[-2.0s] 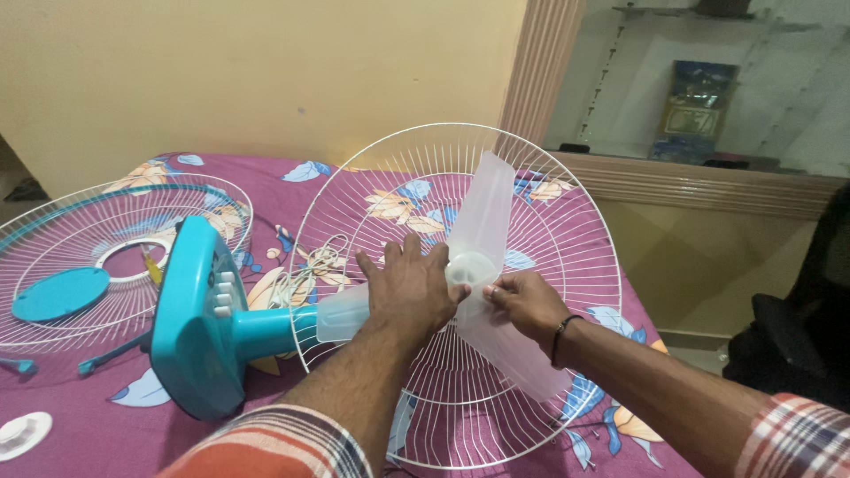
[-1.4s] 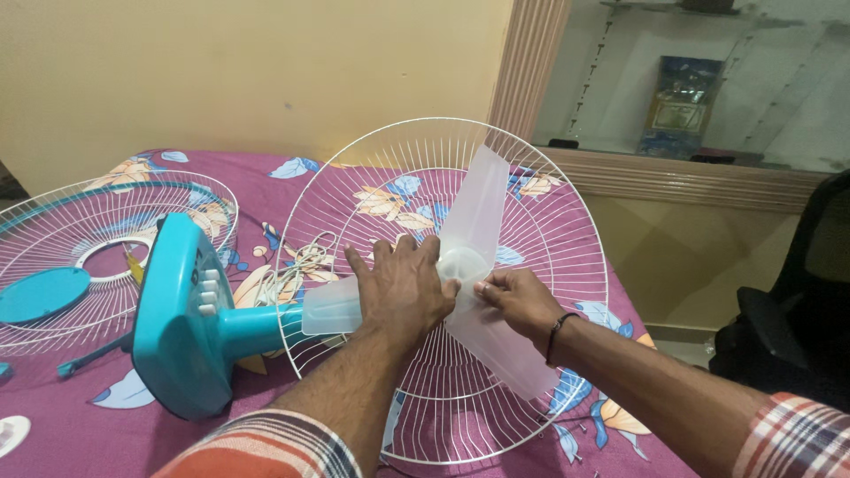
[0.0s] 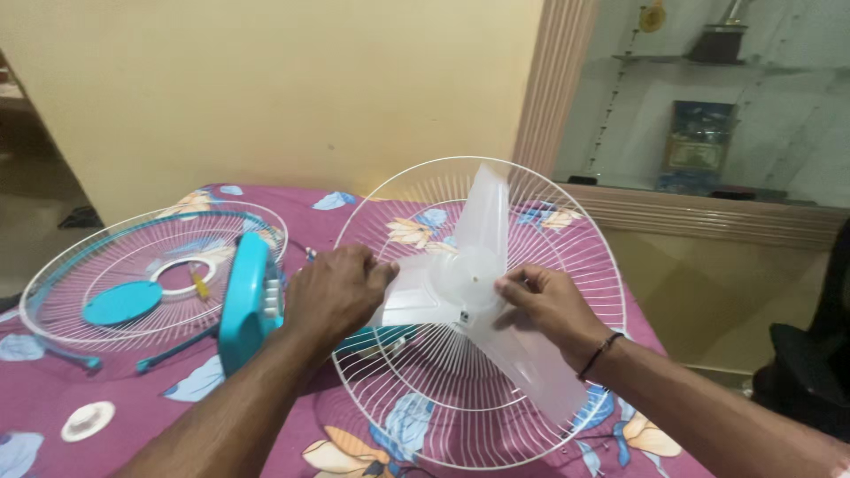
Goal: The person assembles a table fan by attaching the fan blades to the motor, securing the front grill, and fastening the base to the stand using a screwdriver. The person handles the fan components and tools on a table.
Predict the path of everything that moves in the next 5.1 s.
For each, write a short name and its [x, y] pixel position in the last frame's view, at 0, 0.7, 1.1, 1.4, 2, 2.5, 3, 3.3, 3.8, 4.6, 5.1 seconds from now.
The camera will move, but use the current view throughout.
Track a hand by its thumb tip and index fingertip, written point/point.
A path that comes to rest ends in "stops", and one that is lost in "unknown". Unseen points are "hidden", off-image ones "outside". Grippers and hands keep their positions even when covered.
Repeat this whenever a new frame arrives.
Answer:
translucent three-blade fan propeller: [471, 280] [202, 251] [66, 277] [107, 301] [189, 260] [176, 275] [164, 270] stops
teal table fan body with white motor and rear grill: [365, 340] [365, 340] [365, 340] [365, 340] [365, 340] [365, 340] [365, 340] [365, 340] [365, 340] [365, 340] [392, 324]
left hand: [394, 266]/[370, 278] [35, 299]/[17, 300] outside outside [72, 308]/[72, 294] [84, 307]/[81, 287] [97, 297]/[94, 275] [114, 282]/[109, 251] [224, 227]/[216, 185] [391, 296]/[363, 253] [373, 373]/[345, 369]
right hand: [501, 284]/[499, 295] [301, 277]/[308, 295] [163, 298]/[171, 308] [184, 316]/[189, 313] [216, 301]/[226, 283] [194, 308]/[196, 294] [190, 284]/[205, 273] [172, 252]/[190, 233] [312, 238]/[323, 228] [565, 306]/[563, 291] [594, 332]/[606, 330]

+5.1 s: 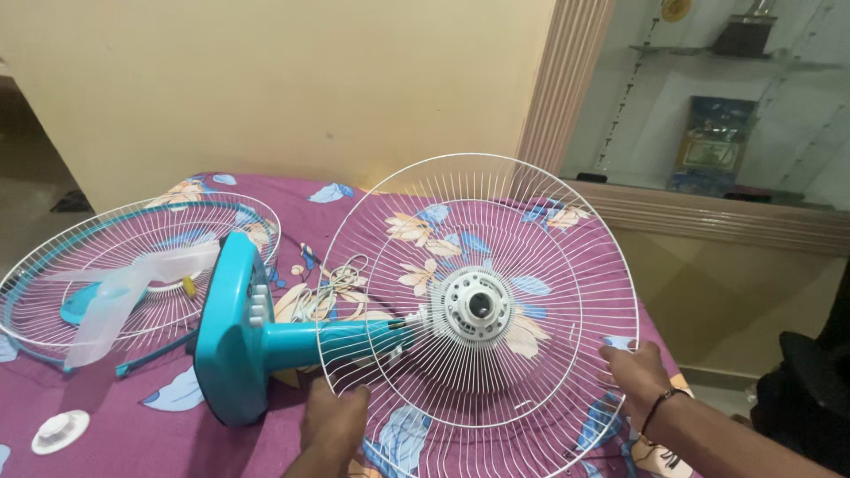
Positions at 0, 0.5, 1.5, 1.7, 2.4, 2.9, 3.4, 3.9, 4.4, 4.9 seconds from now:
teal table fan body with white motor and rear grill: [385, 335] [390, 319] [398, 303] [394, 298] [402, 292] [400, 291] [409, 294] [403, 280] stops
left hand: [363, 388]/[335, 381] [345, 328]/[344, 331] [308, 266]/[312, 237] [324, 306]/[321, 288] [363, 327]/[377, 286] [383, 313]/[377, 293] [374, 308]/[373, 292] [368, 301]/[372, 259] [376, 293]/[384, 268] [374, 289]/[381, 267]
right hand: [602, 351]/[615, 349] [619, 334]/[611, 332] [595, 308]/[572, 307] [596, 307]/[581, 305] [601, 269]/[582, 276] [576, 260]/[606, 237] [497, 260]/[491, 260] [475, 261]/[485, 220] [483, 246]/[486, 197] [487, 247]/[502, 209]

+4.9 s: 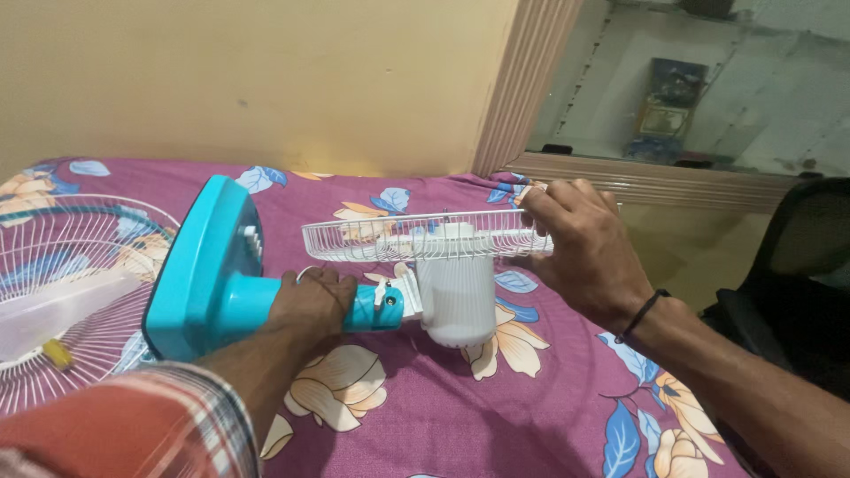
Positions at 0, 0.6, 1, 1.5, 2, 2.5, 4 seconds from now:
teal table fan body with white motor and rear grill: [375, 305] [402, 349] [407, 362] [393, 355] [392, 355] [385, 345] [382, 347]
left hand: [339, 318]/[344, 286] [356, 382]/[360, 323] [377, 391]/[361, 323] [327, 421]/[342, 338] [365, 419]/[352, 326] [353, 416]/[363, 325] [337, 391]/[343, 320]
right hand: [504, 265]/[525, 215] [555, 298]/[579, 246] [545, 315]/[562, 253] [536, 328]/[561, 234] [446, 347]/[454, 336] [406, 329]/[443, 327] [437, 347]/[409, 333]

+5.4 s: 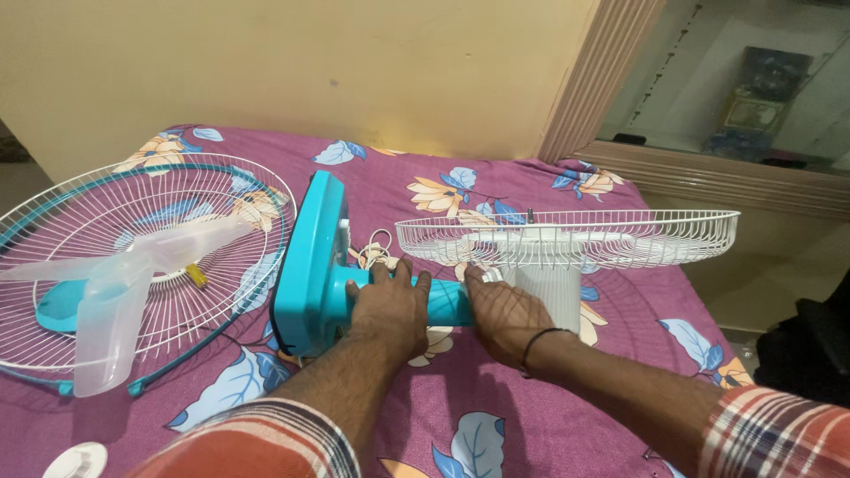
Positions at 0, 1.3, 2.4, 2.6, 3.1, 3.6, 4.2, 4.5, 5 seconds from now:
left hand: [426, 337]/[422, 274] [428, 353]/[422, 270] [421, 343]/[423, 283] [419, 337]/[427, 279] [423, 338]/[425, 278] [424, 345]/[425, 277] [421, 347]/[423, 272] [427, 355]/[426, 271] [437, 357]/[424, 271]
right hand: [490, 308]/[481, 270] [462, 272]/[462, 305] [508, 295]/[509, 313] [520, 307]/[520, 322] [470, 272]/[481, 315] [485, 316]/[472, 289] [514, 297]/[511, 317] [483, 269]/[482, 302] [460, 284]/[478, 302]

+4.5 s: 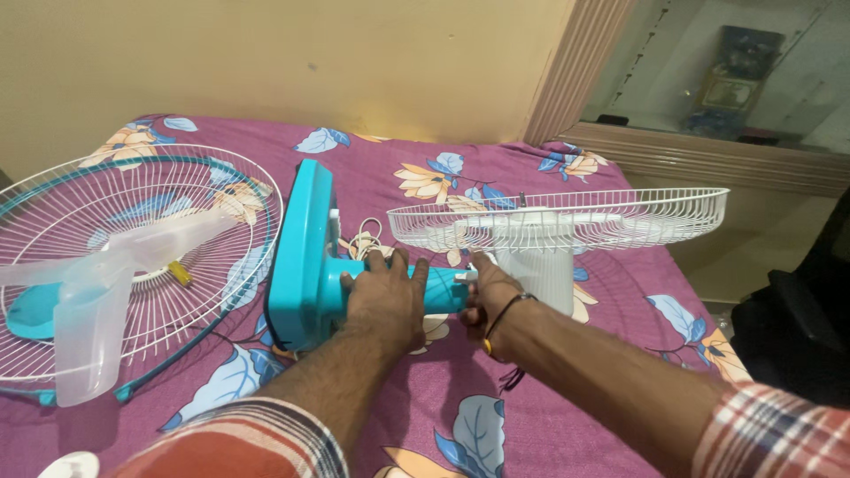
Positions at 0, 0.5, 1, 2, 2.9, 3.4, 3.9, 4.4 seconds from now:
right hand: [477, 253]/[478, 287] [455, 270]/[473, 287] [489, 313]/[460, 261] [463, 270]/[480, 302] [491, 278]/[501, 274] [486, 265]/[481, 297] [465, 289]/[472, 266] [487, 314]/[456, 284]

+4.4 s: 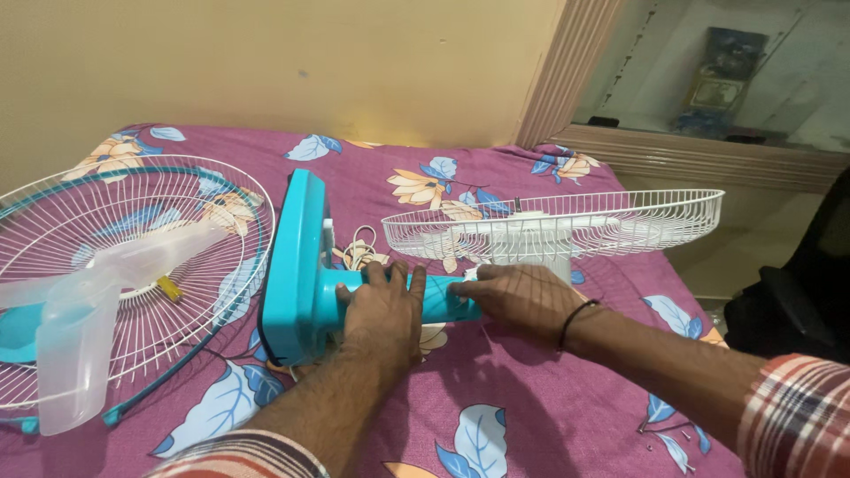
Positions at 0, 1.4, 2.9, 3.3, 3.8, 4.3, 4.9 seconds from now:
right hand: [486, 322]/[455, 292] [495, 331]/[453, 290] [493, 322]/[460, 301] [473, 319]/[452, 295] [488, 277]/[489, 290] [492, 331]/[455, 278] [500, 288]/[497, 288]

